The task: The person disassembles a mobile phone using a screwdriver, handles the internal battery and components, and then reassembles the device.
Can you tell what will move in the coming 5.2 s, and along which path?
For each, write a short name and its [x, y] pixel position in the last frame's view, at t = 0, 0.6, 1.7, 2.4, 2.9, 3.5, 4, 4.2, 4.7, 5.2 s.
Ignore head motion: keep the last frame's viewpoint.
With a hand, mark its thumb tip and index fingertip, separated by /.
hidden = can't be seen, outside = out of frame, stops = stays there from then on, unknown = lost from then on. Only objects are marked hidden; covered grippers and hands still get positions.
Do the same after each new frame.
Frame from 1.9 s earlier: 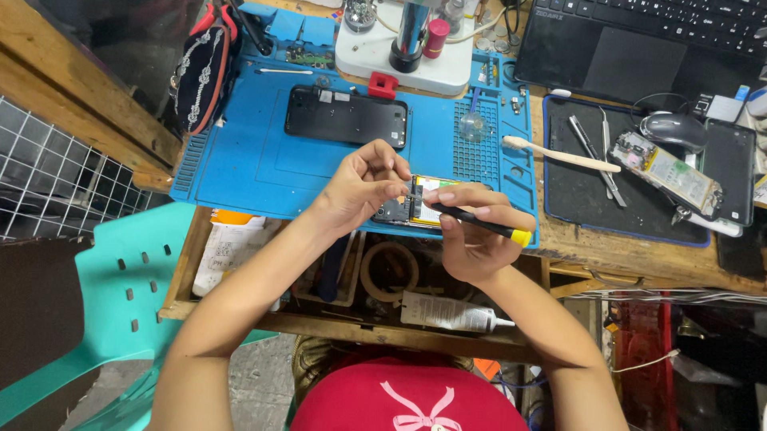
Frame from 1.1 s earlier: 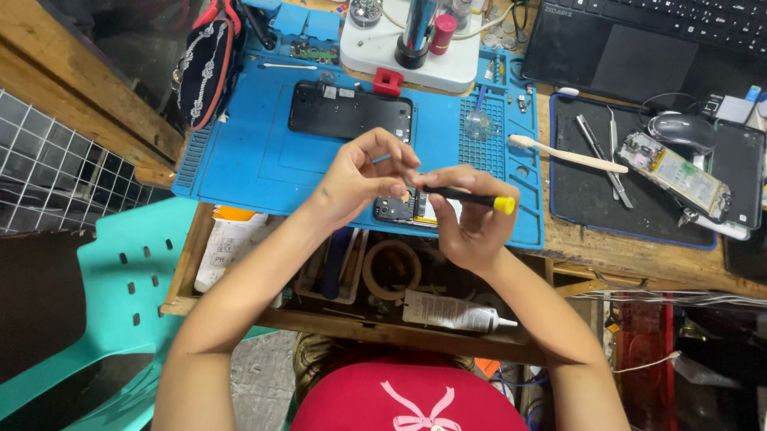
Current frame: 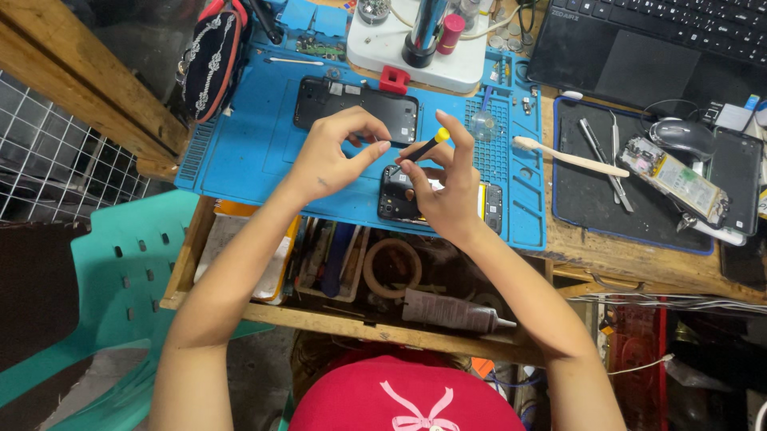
black precision screwdriver with yellow cap: [422, 150] [407, 148] [398, 147] [400, 151] [405, 143] [398, 153] [400, 149] [395, 155] stops
left hand: [386, 149]/[384, 138] [403, 159]/[404, 114] [403, 158]/[399, 142] [408, 169]/[395, 141] [407, 163]/[405, 133] [404, 170]/[399, 143] [403, 164]/[401, 143] [406, 168]/[391, 161] [404, 159]/[398, 152] [308, 81]/[309, 70]
right hand: [406, 164]/[442, 114] [398, 164]/[410, 126] [398, 167]/[400, 127] [387, 166]/[389, 128] [396, 160]/[402, 115] [394, 165]/[400, 128] [393, 165]/[401, 127] [389, 172]/[393, 143] [394, 169]/[397, 136] [394, 168]/[392, 127]

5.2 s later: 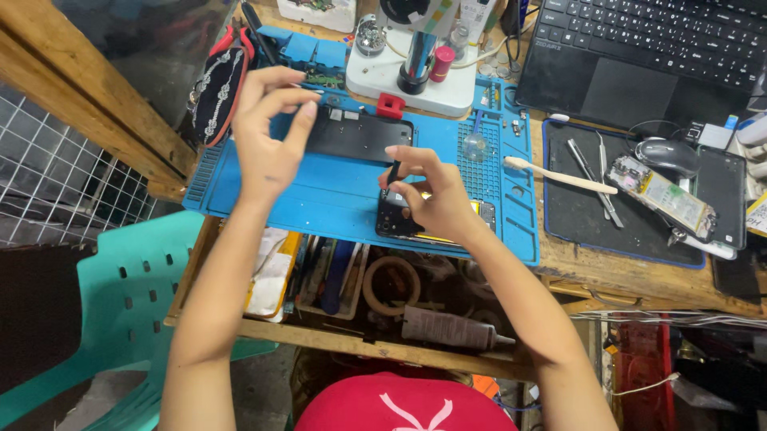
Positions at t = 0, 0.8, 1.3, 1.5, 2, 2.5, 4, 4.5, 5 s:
black precision screwdriver with yellow cap: [393, 175] [416, 79] [454, 114] [477, 119] [477, 154] [471, 157] [469, 160] [468, 162] [548, 177]
left hand: [313, 106]/[314, 96] [333, 141]/[339, 124] [345, 143]/[344, 128] [345, 144]/[344, 137] [340, 148]/[338, 144] [336, 142]/[335, 139] [352, 147]/[355, 134] [365, 152]/[364, 145] [421, 185]/[424, 180]
right hand: [393, 185]/[391, 147] [408, 90]/[410, 79] [450, 117]/[453, 108] [476, 123]/[480, 114] [476, 156]/[480, 147] [468, 164]/[474, 153] [466, 165]/[471, 156] [465, 167]/[470, 156] [550, 185]/[562, 174]

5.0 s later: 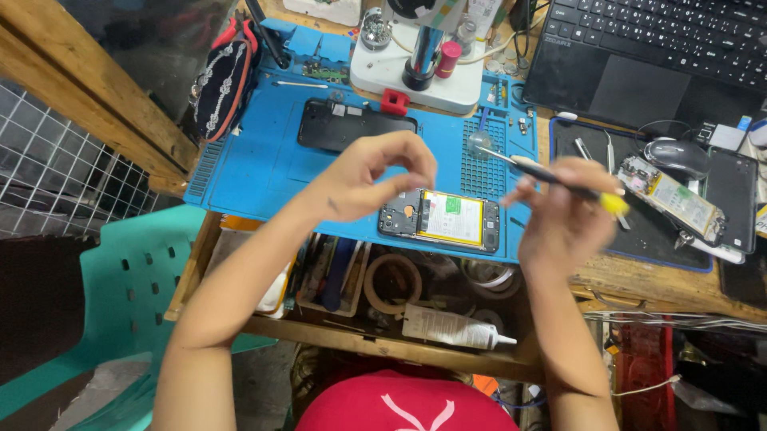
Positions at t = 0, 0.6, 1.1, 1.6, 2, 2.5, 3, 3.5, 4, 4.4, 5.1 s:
black precision screwdriver with yellow cap: [551, 178] [675, 336] [627, 325] [608, 296] [608, 299] [601, 317] [588, 314] [592, 310] [591, 308] [529, 199] [406, 199]
left hand: [421, 186]/[424, 181] [462, 255]/[445, 228] [471, 245]/[450, 223] [477, 225]/[458, 203] [472, 225]/[450, 194] [474, 214]/[445, 189] [477, 213]/[447, 190] [479, 215]/[456, 185] [473, 215]/[468, 170] [402, 124]/[402, 121] [427, 130]/[417, 134]
right hand: [553, 186]/[566, 175] [714, 375]/[708, 322] [626, 350]/[656, 311] [589, 284]/[629, 278] [595, 296]/[629, 285] [645, 361]/[627, 311] [586, 306]/[615, 305] [568, 302]/[619, 299] [571, 290]/[616, 296] [508, 193]/[578, 167] [406, 221]/[396, 180]

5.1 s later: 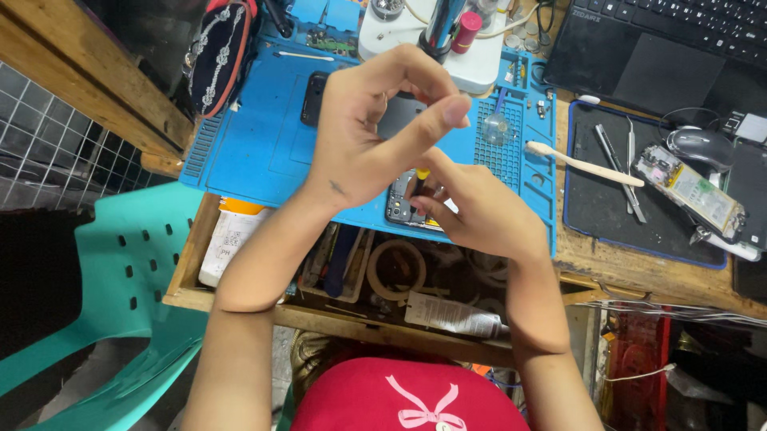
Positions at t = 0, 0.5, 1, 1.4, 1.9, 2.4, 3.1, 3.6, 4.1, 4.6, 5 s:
black precision screwdriver with yellow cap: [418, 184] [419, 182] [424, 191] [445, 192] [444, 189] [441, 193] [442, 192] [442, 193] [435, 199] [428, 205] [423, 209]
left hand: [456, 111]/[443, 114] [464, 115]/[450, 115] [470, 131]/[454, 119] [450, 208]/[468, 148] [443, 199]/[459, 166] [441, 207]/[456, 167] [442, 209]/[462, 155] [439, 209]/[463, 156] [452, 209]/[455, 165] [446, 208]/[454, 153] [446, 210]/[454, 154]
right hand: [417, 208]/[409, 163] [419, 204]/[409, 155] [415, 213]/[411, 173] [411, 217]/[445, 200] [409, 217]/[438, 194] [417, 212]/[429, 191] [422, 216]/[429, 197] [424, 217]/[423, 195] [414, 224]/[421, 200] [420, 221]/[421, 198] [426, 222]/[422, 199]

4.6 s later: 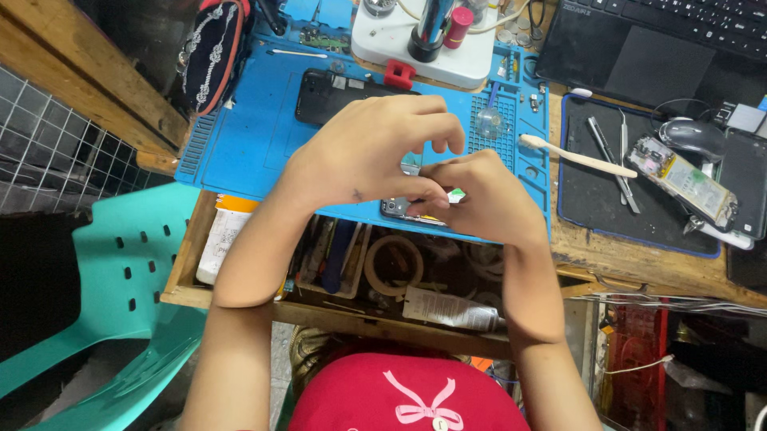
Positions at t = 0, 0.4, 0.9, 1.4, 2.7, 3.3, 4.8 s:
black precision screwdriver with yellow cap: [421, 200] [415, 205] [415, 203] hidden [436, 152] [449, 128] [447, 129]
left hand: [437, 202]/[444, 147] [437, 205]/[444, 149] [436, 198]/[442, 144] [434, 211]/[443, 153] [336, 104]/[335, 93] [336, 117]/[336, 104] [345, 106]/[342, 97]
right hand: [413, 217]/[413, 193] [418, 217]/[414, 194] [416, 217]/[414, 191] [419, 210]/[410, 201] [418, 163]/[424, 154] [435, 126]/[444, 123] [434, 127]/[441, 123]

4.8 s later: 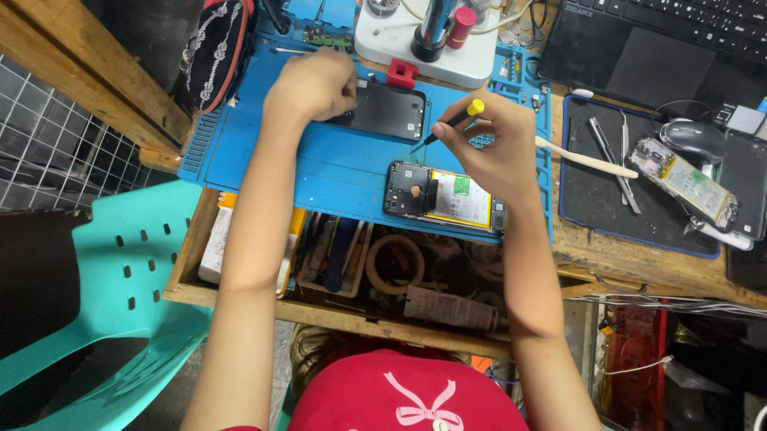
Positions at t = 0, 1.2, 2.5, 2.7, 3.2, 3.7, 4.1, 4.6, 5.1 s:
black precision screwdriver with yellow cap: [448, 127] [458, 115] [504, 120] [500, 118] [498, 116] [488, 119] [491, 118] [486, 125] [423, 176]
left hand: [347, 105]/[344, 96] [381, 100]/[376, 91] [421, 89]/[391, 66] [421, 86]/[391, 65] [421, 83]/[390, 62] [422, 96]/[398, 70] [430, 105]/[411, 75] [422, 71]/[414, 61] [411, 40]/[413, 56]
right hand: [435, 125]/[443, 120] [443, 113]/[450, 112] [502, 126]/[517, 117] [498, 122]/[511, 116] [490, 121]/[507, 116] [477, 117]/[493, 119] [478, 119]/[492, 116] [466, 127]/[506, 78] [420, 188]/[416, 111]

